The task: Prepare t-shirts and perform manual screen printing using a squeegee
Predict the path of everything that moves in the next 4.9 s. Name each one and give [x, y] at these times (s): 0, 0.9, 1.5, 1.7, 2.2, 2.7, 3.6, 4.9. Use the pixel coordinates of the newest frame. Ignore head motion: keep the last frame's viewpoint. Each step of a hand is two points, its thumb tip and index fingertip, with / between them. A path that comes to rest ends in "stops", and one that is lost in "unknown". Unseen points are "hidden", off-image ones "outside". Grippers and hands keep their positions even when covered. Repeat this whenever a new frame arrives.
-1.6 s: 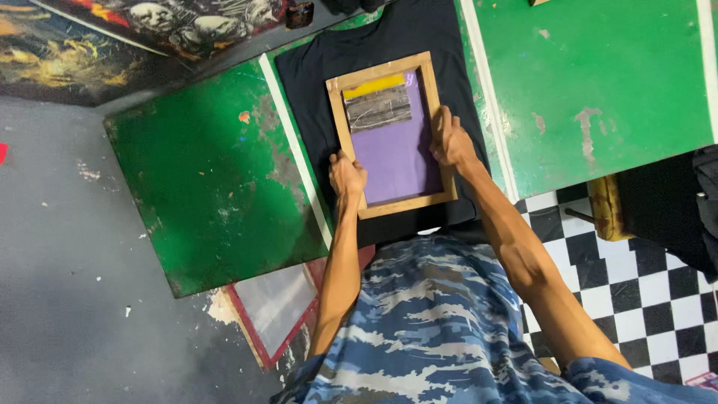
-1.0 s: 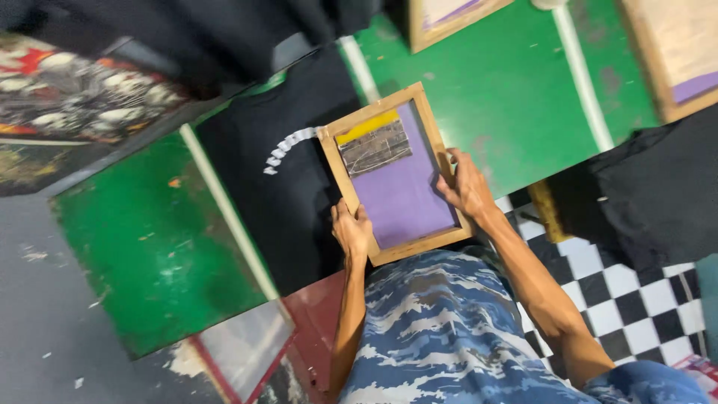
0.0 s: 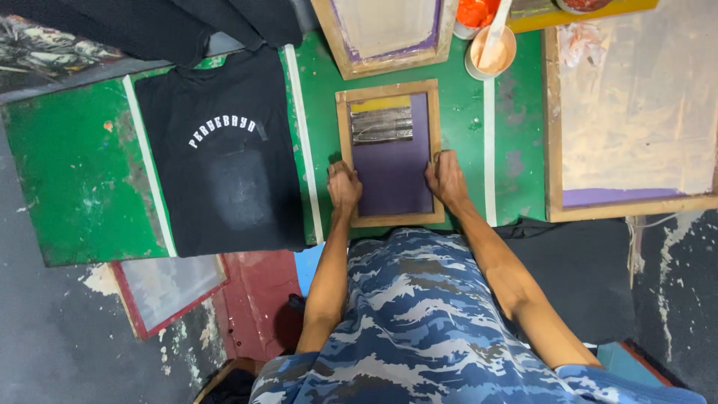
small wooden purple screen frame with squeegee: [390, 154] [365, 105] stops
black t-shirt with white lettering: [221, 159] [221, 159] [255, 122] [248, 122] [281, 210] [357, 300] [405, 252] hidden
stack of black t-shirts: [567, 275] [567, 275] [567, 275] [567, 275] [567, 275] [567, 275] [567, 275] [378, 255]
left hand: [354, 171]/[346, 169] [220, 191]/[215, 183] [185, 164]/[169, 157] [204, 164]/[204, 167] [250, 252]/[241, 246] [302, 271]/[307, 263] [367, 264]/[378, 250] [350, 243]/[353, 248]
right hand: [427, 164]/[436, 159] [285, 179]/[289, 172] [264, 145]/[283, 144] [232, 152]/[240, 158] [275, 264]/[289, 247] outside/[366, 401] [435, 293]/[437, 292] [401, 314]/[419, 308]

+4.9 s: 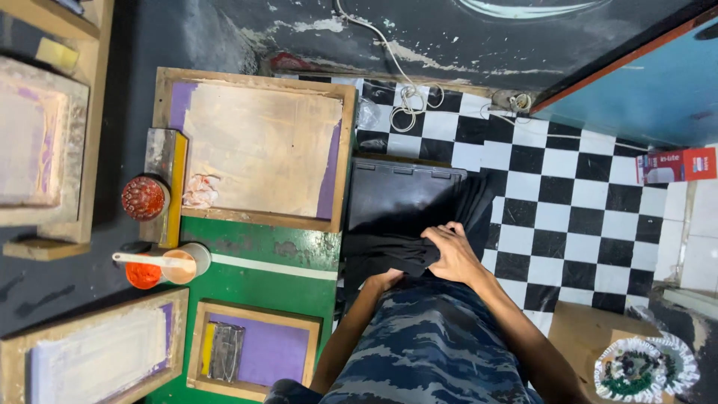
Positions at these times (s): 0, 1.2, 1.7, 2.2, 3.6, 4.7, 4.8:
stack of black t-shirts: [409, 252] [321, 348] outside outside outside outside outside
left hand: [382, 281]/[391, 279] [377, 350]/[383, 338] outside outside outside outside outside
right hand: [429, 261]/[423, 242] [464, 389]/[417, 396] outside outside outside outside outside

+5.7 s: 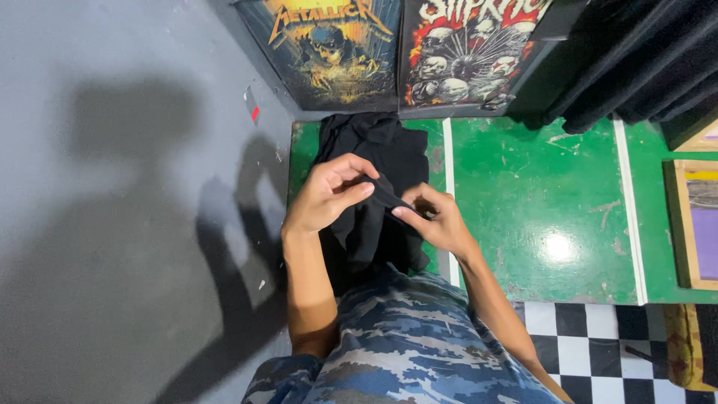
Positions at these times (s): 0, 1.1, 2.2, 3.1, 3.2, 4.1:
black t-shirt with white lettering: [372, 219] [403, 208] [395, 213] [383, 218] [383, 219] [390, 218]
left hand: [372, 189]/[377, 174] [402, 219]/[391, 178] [414, 228]/[393, 200] [346, 175]/[351, 183] [352, 174]/[355, 174] [370, 202]/[369, 210]
right hand: [396, 211]/[402, 204] [480, 203]/[429, 174] [419, 207]/[406, 182] [406, 244]/[397, 243] [407, 245]/[391, 236] [406, 243]/[397, 218]

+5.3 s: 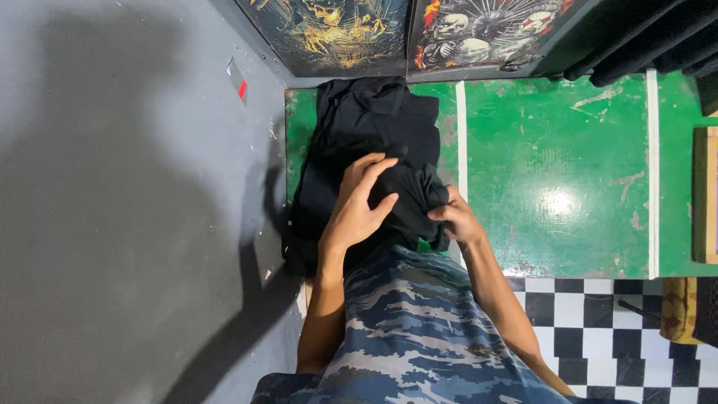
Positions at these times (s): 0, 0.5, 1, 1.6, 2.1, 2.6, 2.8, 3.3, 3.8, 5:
black t-shirt with white lettering: [409, 196] [415, 201] [403, 190] [396, 178] [402, 166] [393, 174] [394, 175] [396, 184] [391, 172] [398, 192]
left hand: [394, 195]/[394, 160] [387, 191]/[381, 197] [377, 184]/[369, 200] [363, 167]/[370, 162] [393, 187]/[365, 151] [396, 192]/[365, 150] [388, 196]/[338, 148] [376, 184]/[336, 151] [357, 185]/[329, 149] [351, 204]/[358, 202]
right hand: [430, 219]/[429, 214] [450, 191]/[447, 170] [428, 157]/[442, 145] [420, 180]/[417, 178] [461, 164]/[455, 168] [414, 171]/[403, 193] [413, 184]/[410, 172] [424, 185]/[419, 185] [438, 169]/[426, 180] [439, 193]/[448, 205]

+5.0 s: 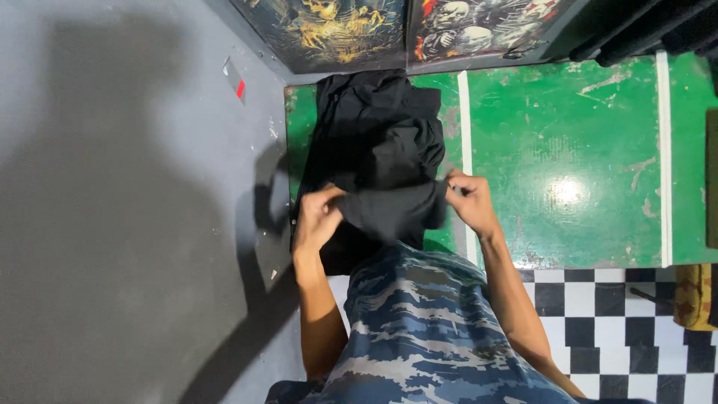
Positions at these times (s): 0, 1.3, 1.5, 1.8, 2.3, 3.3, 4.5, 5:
left hand: [346, 203]/[353, 201] [358, 199]/[350, 183] [384, 219]/[382, 206] [379, 225]/[390, 226] [371, 222]/[384, 223] [381, 225]/[364, 177] [404, 211]/[386, 187] [353, 179]/[356, 178]
right hand: [434, 187]/[443, 199] [421, 197]/[425, 174] [400, 164]/[405, 153] [373, 179]/[375, 163] [382, 193]/[387, 187] [423, 210]/[413, 195] [415, 194]/[401, 194] [399, 220]/[396, 210]

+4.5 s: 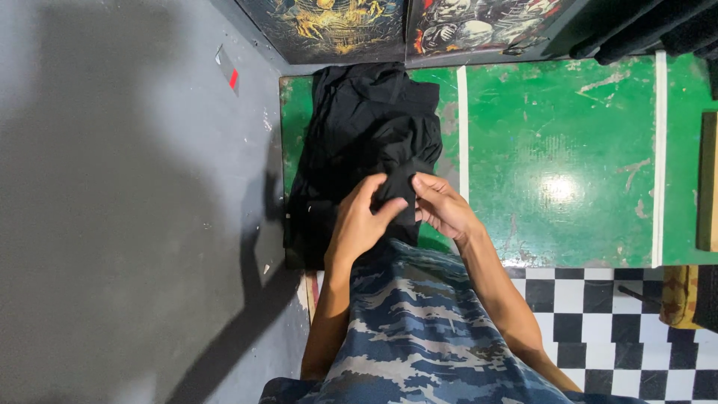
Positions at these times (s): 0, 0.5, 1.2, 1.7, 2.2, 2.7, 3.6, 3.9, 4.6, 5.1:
black t-shirt with white lettering: [401, 174] [382, 184] [394, 169] [392, 181] [383, 186] [379, 185] [392, 166] [387, 194] [413, 188] [408, 188]
left hand: [404, 202]/[386, 177] [352, 167]/[355, 166] [398, 193]/[382, 183] [373, 179]/[371, 183] [343, 178]/[348, 180] [339, 175]/[344, 177] [369, 187]/[368, 182] [352, 169]/[359, 175] [391, 190]/[381, 184] [365, 184]/[369, 184]
right hand: [415, 183]/[401, 183] [399, 211]/[396, 200] [405, 186]/[398, 183] [403, 207]/[395, 188] [418, 212]/[409, 201] [425, 206]/[411, 192] [425, 146]/[416, 156] [419, 170]/[424, 185] [437, 161]/[427, 168] [439, 173]/[431, 170]

